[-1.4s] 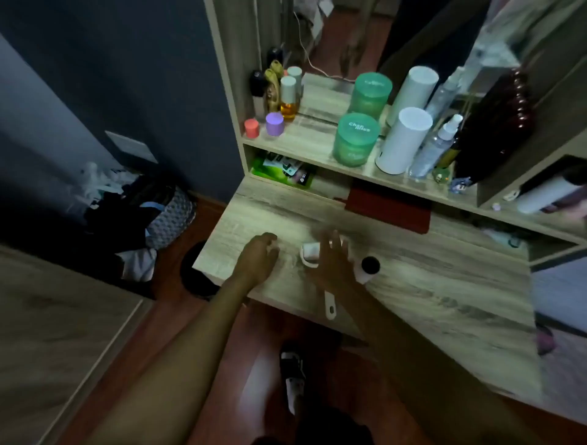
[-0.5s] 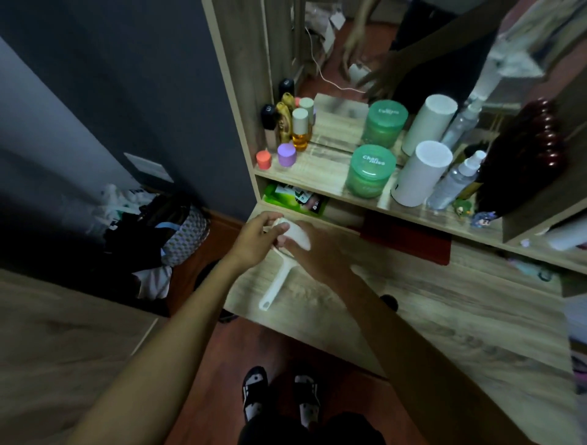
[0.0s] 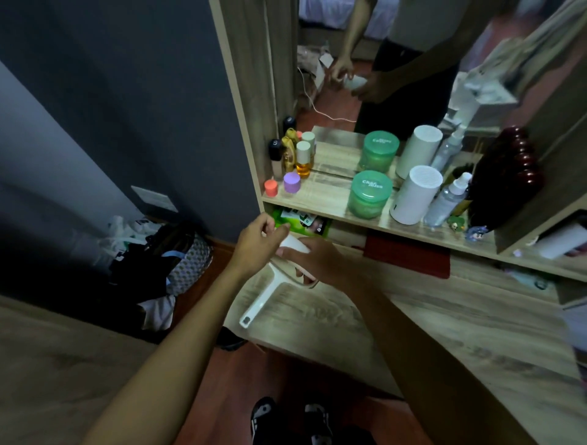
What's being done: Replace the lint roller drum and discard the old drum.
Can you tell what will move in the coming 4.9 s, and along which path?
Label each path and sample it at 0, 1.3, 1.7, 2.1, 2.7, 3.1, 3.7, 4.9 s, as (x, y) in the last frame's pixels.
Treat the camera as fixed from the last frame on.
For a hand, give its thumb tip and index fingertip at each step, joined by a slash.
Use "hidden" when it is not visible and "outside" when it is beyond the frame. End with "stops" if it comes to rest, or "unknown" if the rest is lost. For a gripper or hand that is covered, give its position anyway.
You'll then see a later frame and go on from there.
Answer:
white lint roller handle: (275, 281) (296, 293) (314, 284) (292, 289) stops
old white lint roller drum: (295, 246) (342, 252) (360, 264) (320, 265) (311, 277) (309, 286) (326, 290) (266, 273)
round white end cap: hidden (330, 230) (351, 242) (332, 253) (307, 269) (292, 278) (265, 291) hidden
left hand: (286, 225)/(270, 235) (287, 252)/(290, 260) (297, 277)/(298, 284) (312, 242)/(322, 249) (301, 259)/(307, 270) (296, 268)/(307, 272) (268, 292)/(271, 296) (256, 254)/(257, 262)
right hand: (277, 249)/(289, 260) (334, 235)/(334, 254) (350, 248)/(351, 263) (303, 260)/(314, 271) (296, 276)/(313, 282) (300, 275)/(316, 281) (318, 279)/(329, 286) (277, 264)/(276, 274)

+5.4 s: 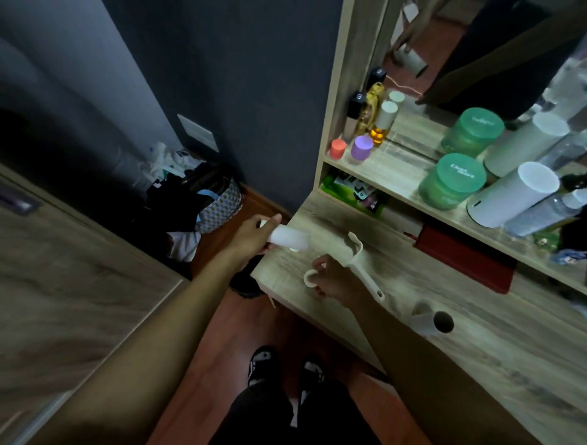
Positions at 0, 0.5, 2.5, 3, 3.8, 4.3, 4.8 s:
old white lint roller drum: (288, 237) (278, 246) hidden hidden (253, 276) stops
left hand: (280, 213)/(277, 224) (268, 223)/(264, 234) unknown
right hand: (312, 277)/(313, 268) (313, 280)/(313, 273) (242, 284)/(259, 272) (244, 285)/(262, 273) (145, 164)/(178, 139) (69, 127)/(88, 77) (54, 158)/(70, 100)

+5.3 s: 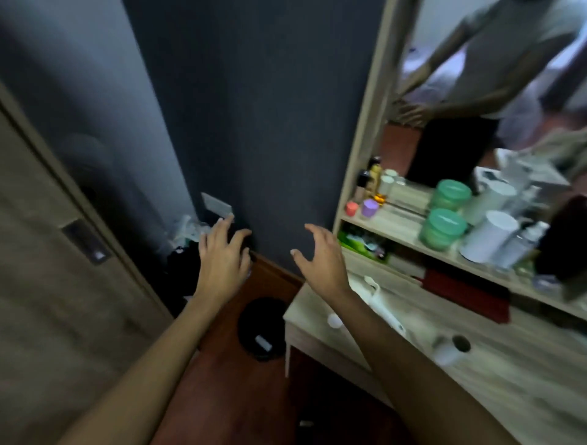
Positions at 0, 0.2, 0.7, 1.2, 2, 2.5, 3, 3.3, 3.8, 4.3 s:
new white lint roller drum: (452, 350) (452, 350) (452, 343) (412, 289) (352, 265) (327, 253) (328, 240) (319, 236) (296, 249) (317, 239)
round white end cap: (318, 288) (318, 288) (318, 288) (318, 288) (318, 288) (318, 288) (318, 288) (318, 288) (317, 285) (335, 255)
round white end cap: (335, 321) (335, 321) (335, 321) (334, 322) (321, 276) (301, 260) (303, 248) (300, 239) (270, 254) (289, 250)
left hand: (243, 251)/(245, 235) (298, 255)/(302, 239) (362, 287)/(360, 269) (338, 310)/(327, 296) (327, 262)/(331, 268) (304, 253)/(310, 259) (304, 241)/(312, 245) (308, 234)/(311, 239) (279, 245)/(282, 252) (298, 239)/(299, 250)
right hand: (294, 248)/(307, 224) (351, 265)/(365, 243) (425, 342)/(440, 321) (407, 294)/(408, 291) (352, 271)/(349, 264) (329, 261)/(328, 253) (326, 252)/(326, 244) (318, 246)/(318, 241) (321, 294)/(310, 285) (337, 246)/(336, 245)

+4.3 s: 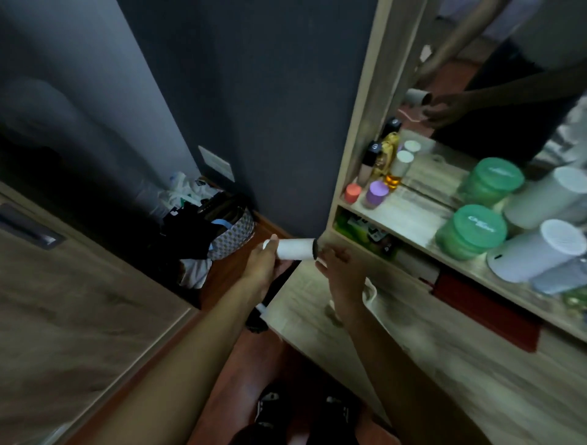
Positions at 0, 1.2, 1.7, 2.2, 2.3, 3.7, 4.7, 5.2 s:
white lint roller handle: (369, 301) (369, 301) (356, 293) (382, 243) (386, 242) (403, 255) (387, 251) (357, 221)
new white lint roller drum: (293, 249) (309, 246) (298, 245) (341, 229) (344, 228) (380, 231) (364, 224) (330, 200)
round white end cap: (321, 262) (320, 224) (305, 221) hidden hidden hidden hidden hidden
left hand: (276, 237)/(280, 248) (318, 233)/(319, 220) (295, 221)/(302, 235) (339, 203)/(342, 211) (342, 204)/(347, 218) (382, 206)/(388, 203) (365, 196)/(380, 191) (304, 172)/(301, 155)
right hand: (324, 251)/(323, 250) (359, 250)/(373, 257) (352, 276)/(357, 272) (376, 233)/(391, 199) (383, 233)/(398, 208) (405, 194)/(398, 222) (383, 200)/(370, 200) (346, 237)/(347, 237)

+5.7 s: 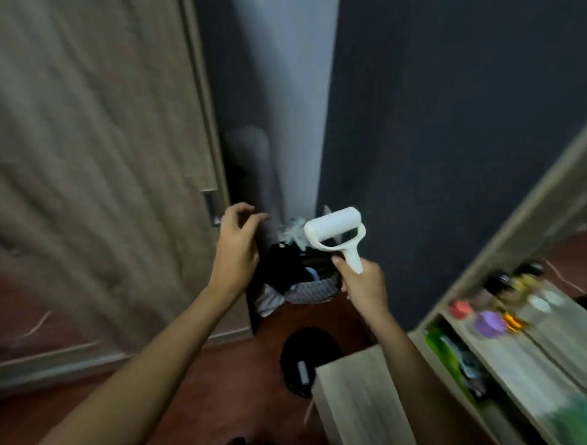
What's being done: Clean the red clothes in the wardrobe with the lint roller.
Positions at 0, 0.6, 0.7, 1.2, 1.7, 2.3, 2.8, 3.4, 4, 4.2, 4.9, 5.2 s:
white lint roller handle: (349, 250) (238, 181) (239, 181) (240, 175) (205, 168) (133, 141) (93, 139) (62, 144) (89, 145) (102, 133) (40, 126) (36, 156)
new white lint roller drum: (334, 224) (230, 160) (231, 161) (231, 154) (193, 147) (116, 117) (73, 116) (38, 121) (75, 122) (89, 112) (19, 109) (15, 144)
wooden sliding wardrobe door: (110, 174) (110, 174) (62, 94) (92, 102) (22, 112) outside outside outside outside stops
red polo shirt on a pink hanger: hidden hidden hidden hidden hidden (99, 144) (99, 144) (99, 144) (99, 144) (99, 144) (51, 133) (50, 123)
left hand: (243, 241)/(261, 217) (183, 180)/(195, 148) (185, 177)/(195, 144) (188, 177)/(184, 146) (134, 179)/(129, 148) (74, 147)/(25, 99) outside outside outside (62, 144)/(41, 128) outside outside
right hand: (335, 258)/(342, 279) (231, 187)/(232, 203) (231, 188)/(231, 202) (232, 180)/(235, 194) (197, 176)/(203, 189) (123, 152)/(128, 165) (86, 152)/(93, 166) (54, 156)/(63, 170) (77, 156)/(79, 163) (95, 137)/(100, 137) (37, 132)/(36, 136) (36, 162)/(33, 165)

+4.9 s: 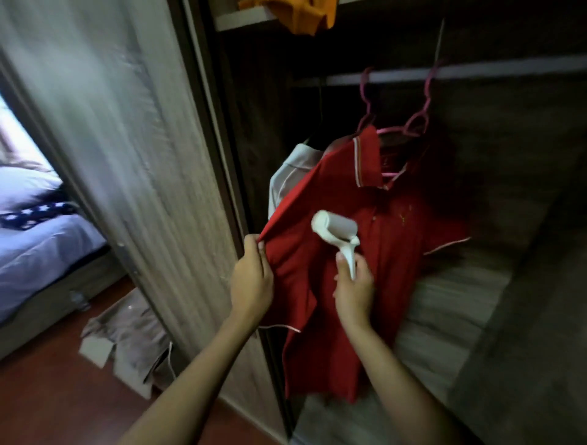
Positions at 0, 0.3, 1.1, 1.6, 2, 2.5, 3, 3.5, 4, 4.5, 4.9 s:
white lint roller handle: (347, 249) (327, 281) (349, 275) (331, 292) (336, 320) (353, 296) (384, 238) (432, 196) (415, 226) (389, 262) (429, 219)
new white lint roller drum: (336, 225) (314, 261) (346, 250) (322, 271) (323, 298) (342, 277) (374, 217) (430, 173) (410, 207) (379, 248) (424, 200)
red polo shirt on a pink hanger: (353, 257) (358, 246) (352, 231) (357, 230) (350, 230) (356, 243) (347, 246) (343, 245) (345, 247) (344, 242) (343, 240)
left hand: (261, 242)/(264, 245) (261, 240)/(262, 242) (263, 251)/(261, 248) (271, 253)/(266, 243) (276, 250)/(275, 212) (299, 257)/(304, 226) (294, 246)/(298, 216) (284, 242)/(296, 213) (279, 241)/(296, 214) (280, 251)/(295, 210) (282, 252)/(294, 211)
right hand: (341, 254)/(338, 260) (323, 287)/(321, 293) (343, 282)/(345, 280) (329, 299)/(333, 295) (332, 328)/(338, 322) (351, 304)/(356, 299) (382, 245)/(382, 243) (427, 204)/(432, 203) (412, 232)/(415, 231) (390, 268)/(389, 265) (424, 226)/(431, 222)

